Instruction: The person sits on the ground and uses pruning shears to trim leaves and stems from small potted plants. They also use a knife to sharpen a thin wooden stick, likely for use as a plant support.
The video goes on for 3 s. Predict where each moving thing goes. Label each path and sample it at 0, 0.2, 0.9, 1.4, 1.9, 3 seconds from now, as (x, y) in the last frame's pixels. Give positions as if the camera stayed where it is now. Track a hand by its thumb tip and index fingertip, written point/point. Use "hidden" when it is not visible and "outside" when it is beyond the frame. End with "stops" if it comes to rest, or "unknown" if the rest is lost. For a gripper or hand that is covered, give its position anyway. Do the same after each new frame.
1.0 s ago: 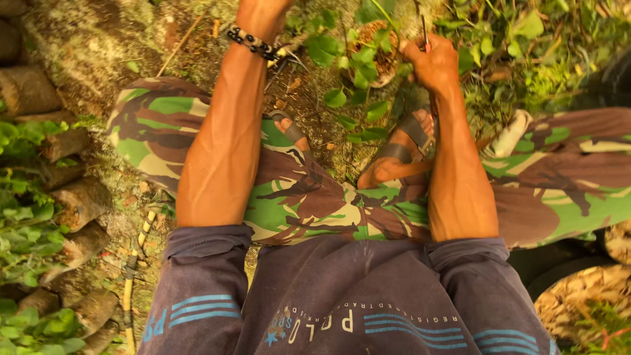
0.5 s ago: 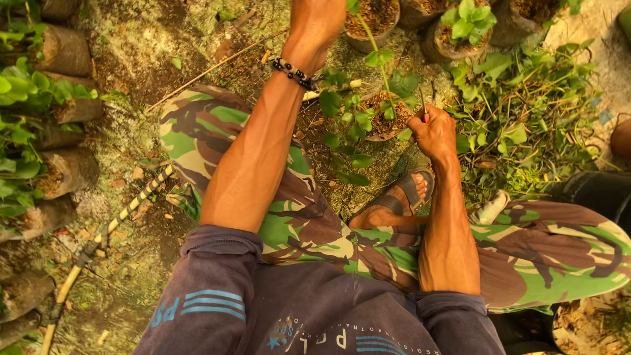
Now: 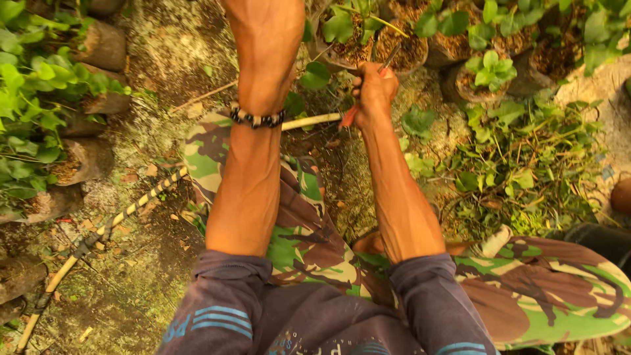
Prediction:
red-handled pruning shears: (375, 79) (352, 68) (386, 116) (409, 147) (381, 172) (378, 180)
long-stemmed vine in a polybag pot: (347, 43) (354, 20) (352, 28) stops
leafy seedling in a polybag pot: (104, 95) (104, 95) (104, 95) (104, 95) (104, 95) (286, 116)
left hand: outside outside (419, 7)/outside (258, 10)/(266, 7) (129, 107)/(135, 106) (275, 139)/(281, 143)
right hand: (362, 59)/(364, 65) (358, 33)/(359, 40) (345, 68)/(346, 70) (392, 131)/(396, 122) (369, 173)/(365, 165) (363, 177)/(366, 178)

